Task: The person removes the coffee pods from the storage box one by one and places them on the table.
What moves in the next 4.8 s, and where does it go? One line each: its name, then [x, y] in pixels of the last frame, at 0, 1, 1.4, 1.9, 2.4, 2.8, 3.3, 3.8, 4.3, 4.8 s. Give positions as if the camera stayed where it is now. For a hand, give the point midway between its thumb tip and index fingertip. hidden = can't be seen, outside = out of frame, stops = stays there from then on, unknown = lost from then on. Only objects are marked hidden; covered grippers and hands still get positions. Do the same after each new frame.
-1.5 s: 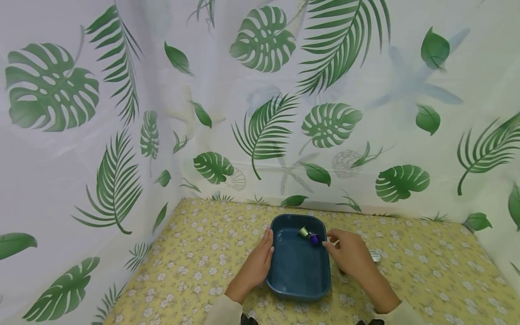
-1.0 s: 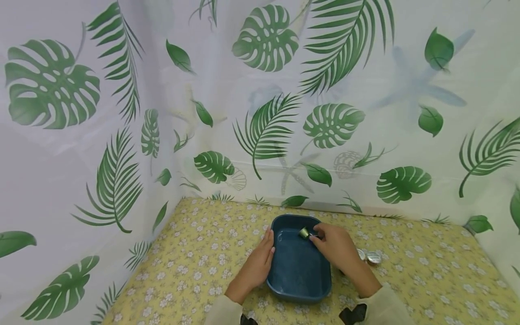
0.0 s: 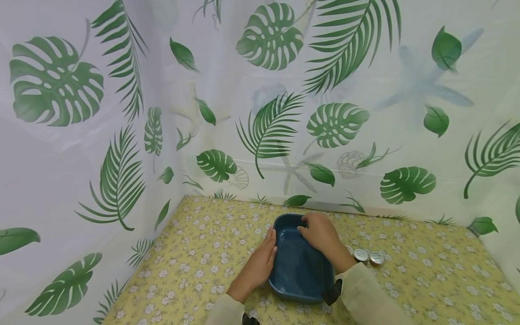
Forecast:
right hand: [304, 219] [304, 225] [302, 225] [299, 227] [296, 228] [295, 230] [295, 231] stops

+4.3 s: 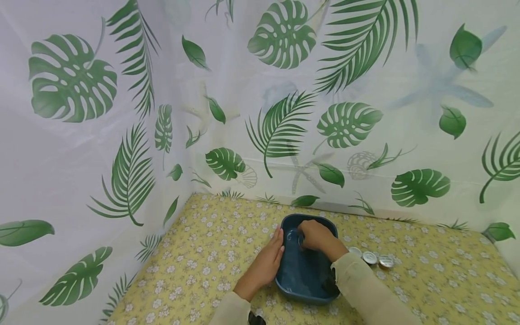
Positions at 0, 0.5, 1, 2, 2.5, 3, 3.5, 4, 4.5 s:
green coffee pod with silver lid: [301, 238] [299, 239] [299, 238] [305, 232] [312, 236] [324, 239] [333, 245] [346, 250] [356, 258]
right hand: [304, 235] [304, 234] [303, 235] [306, 227] [315, 232] [325, 233] [334, 239] [345, 243] [355, 250]

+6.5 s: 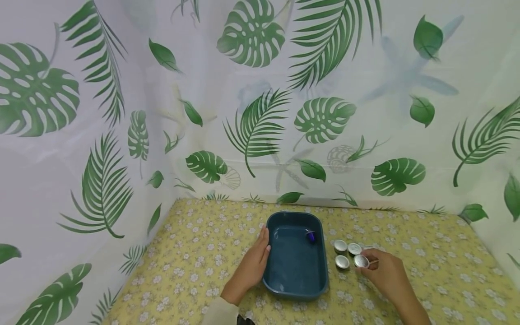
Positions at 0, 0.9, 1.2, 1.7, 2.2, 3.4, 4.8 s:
right hand: [357, 254] [357, 258] [356, 258] [356, 257] [356, 258] [365, 259] [318, 223]

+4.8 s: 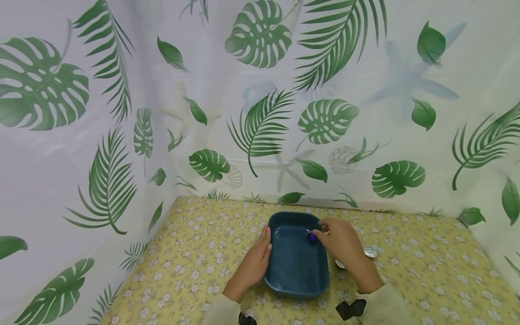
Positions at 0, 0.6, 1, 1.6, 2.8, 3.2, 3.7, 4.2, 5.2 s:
right hand: [319, 223] [312, 221] [308, 228] [307, 229] [304, 230] [305, 229] [304, 230] [302, 230] [307, 232]

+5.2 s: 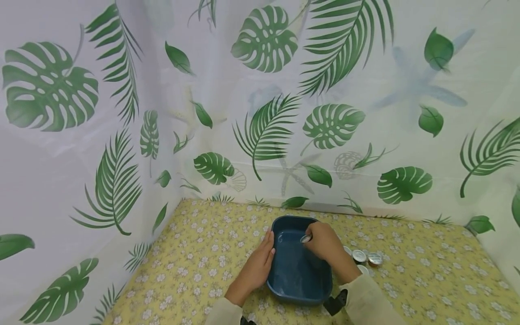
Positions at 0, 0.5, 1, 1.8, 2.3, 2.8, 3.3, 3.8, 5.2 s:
purple coffee pod with silver lid: [306, 238] [311, 240] [317, 244] [328, 251] [338, 257] [342, 263] [352, 269] [365, 271] [380, 276]
right hand: [311, 236] [313, 236] [319, 238] [329, 246] [338, 252] [341, 257] [350, 261] [362, 263] [375, 267]

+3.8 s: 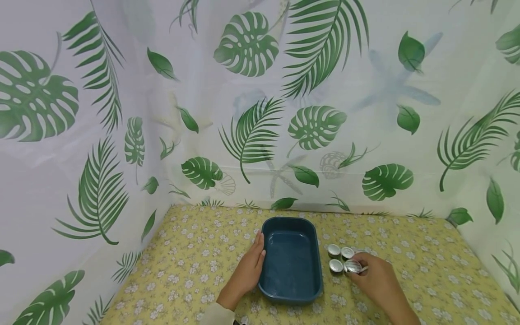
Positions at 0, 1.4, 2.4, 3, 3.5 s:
purple coffee pod with silver lid: [353, 267] [368, 271] stops
right hand: [350, 259] [363, 263] stops

